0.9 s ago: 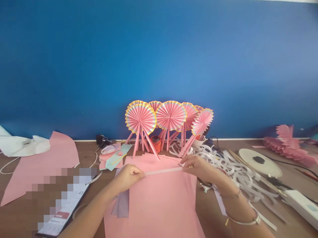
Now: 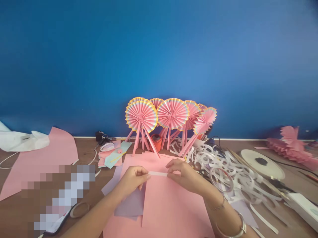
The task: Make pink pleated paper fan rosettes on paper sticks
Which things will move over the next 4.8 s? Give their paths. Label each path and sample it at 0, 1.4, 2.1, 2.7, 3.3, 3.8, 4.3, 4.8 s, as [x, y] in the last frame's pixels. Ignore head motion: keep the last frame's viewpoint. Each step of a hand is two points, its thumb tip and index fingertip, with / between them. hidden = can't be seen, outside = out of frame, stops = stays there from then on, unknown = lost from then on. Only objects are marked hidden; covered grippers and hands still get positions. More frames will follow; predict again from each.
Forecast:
pink paper sheet: [174, 202] [176, 206] [175, 208] [175, 209] [173, 211] [172, 213] [172, 211] [178, 196]
white tape backing strip: [165, 175] [185, 177] [184, 177] [184, 178] [189, 183] [190, 186] [170, 176] [229, 147]
left hand: [152, 175]/[149, 177] [153, 178]/[154, 182] [153, 181]/[155, 186] [153, 181]/[154, 185] [154, 180]/[154, 183] [153, 181]/[155, 185] [154, 180]/[153, 183] [150, 178]/[148, 181]
right hand: [171, 173]/[169, 179] [159, 176]/[155, 180] [159, 178]/[156, 184] [161, 178]/[158, 181] [158, 176]/[155, 180] [159, 177]/[155, 183] [166, 172]/[164, 175] [251, 146]/[248, 148]

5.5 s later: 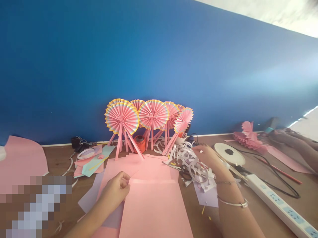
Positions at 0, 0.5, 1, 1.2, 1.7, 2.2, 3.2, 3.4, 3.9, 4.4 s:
white tape backing strip: [195, 149] [201, 151] hidden hidden hidden hidden hidden hidden hidden hidden
light blue paper piece: [97, 161] [97, 161] [97, 161] [97, 161] [102, 153] [91, 161] [134, 169] [132, 167] [129, 169] [125, 166]
black-handled scissors: [184, 174] [184, 174] [184, 174] [184, 174] [184, 174] [184, 174] [184, 174] [182, 173] [179, 169] [175, 172]
left hand: [129, 186]/[130, 183] [126, 190]/[130, 183] [124, 187]/[129, 183] [111, 172]/[115, 172] [89, 167]/[96, 162] [74, 162]/[86, 164] [133, 171]/[138, 169] [132, 169]/[136, 169] [128, 170]/[130, 166] [125, 167]/[125, 160]
right hand: [194, 150]/[192, 151] [208, 154]/[206, 156] [189, 156]/[186, 160] [175, 165]/[174, 169] [174, 165]/[172, 165] [170, 166]/[167, 168] [144, 173]/[140, 181] [163, 175]/[160, 180] [187, 170]/[180, 167] [176, 180]/[166, 170]

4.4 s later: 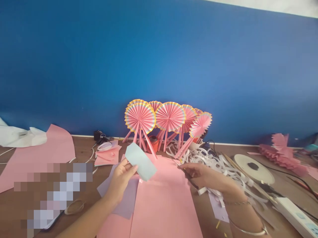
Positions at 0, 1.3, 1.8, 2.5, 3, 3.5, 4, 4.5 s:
black-handled scissors: [189, 177] [161, 182] stops
right hand: [190, 185]/[179, 174] [156, 194]/[159, 186] [155, 193]/[159, 187] stops

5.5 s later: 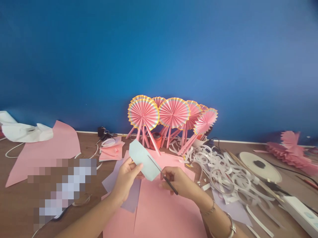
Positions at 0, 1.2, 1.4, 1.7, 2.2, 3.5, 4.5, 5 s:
light blue paper piece: [145, 161] [146, 163] [147, 165] [149, 167] [148, 167] [154, 176] [157, 183] [132, 168]
black-handled scissors: [164, 177] [163, 177] [163, 177] [162, 177] [162, 176] [162, 176] [163, 175] [180, 171]
left hand: [144, 161]/[144, 157] [142, 159]/[144, 158] [143, 161]/[146, 160] [145, 162]/[149, 162] [145, 162]/[149, 162] [152, 168]/[156, 170] [156, 173]/[158, 176] [135, 159]/[136, 155]
right hand: [161, 186]/[163, 182] [158, 186]/[161, 182] [159, 186]/[162, 182] [159, 186]/[161, 182] [160, 186]/[160, 182] [162, 184]/[160, 179] [160, 181]/[159, 178] [178, 179]/[179, 169]

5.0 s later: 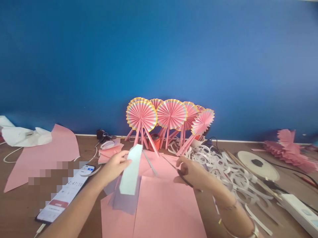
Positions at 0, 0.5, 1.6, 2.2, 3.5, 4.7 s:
pink paper sheet: [167, 210] [167, 210] [167, 210] [160, 208] [159, 198] [159, 198]
light blue paper piece: [131, 170] [112, 169] stops
black-handled scissors: [179, 171] [200, 175] [201, 184] [203, 179] stops
thin light blue paper strip: [151, 165] [154, 172] [149, 168] [146, 168] [153, 177] [152, 178]
left hand: [134, 161]/[135, 157] [153, 174]/[149, 173] [148, 168]/[149, 177] [145, 162]/[147, 170] [136, 175]/[139, 178] [134, 177]/[137, 179]
right hand: [176, 179]/[177, 170] [205, 176]/[205, 172] [197, 175]/[195, 174] [161, 220]/[157, 193] [166, 177]/[164, 178] [166, 177]/[164, 176]

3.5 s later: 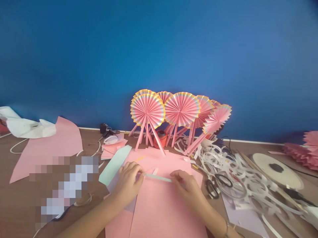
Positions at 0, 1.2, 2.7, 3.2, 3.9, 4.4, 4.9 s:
left hand: [141, 173]/[143, 177] [138, 175]/[141, 178] [138, 174]/[140, 178] [149, 187]/[158, 178] [171, 199]/[166, 184] [172, 199]/[167, 183] [172, 201]/[167, 182]
right hand: [173, 178]/[170, 179] [173, 178]/[170, 176] [174, 180]/[169, 178] [174, 180]/[169, 176] [174, 179]/[168, 174] [175, 180]/[169, 174] [178, 181]/[173, 173]

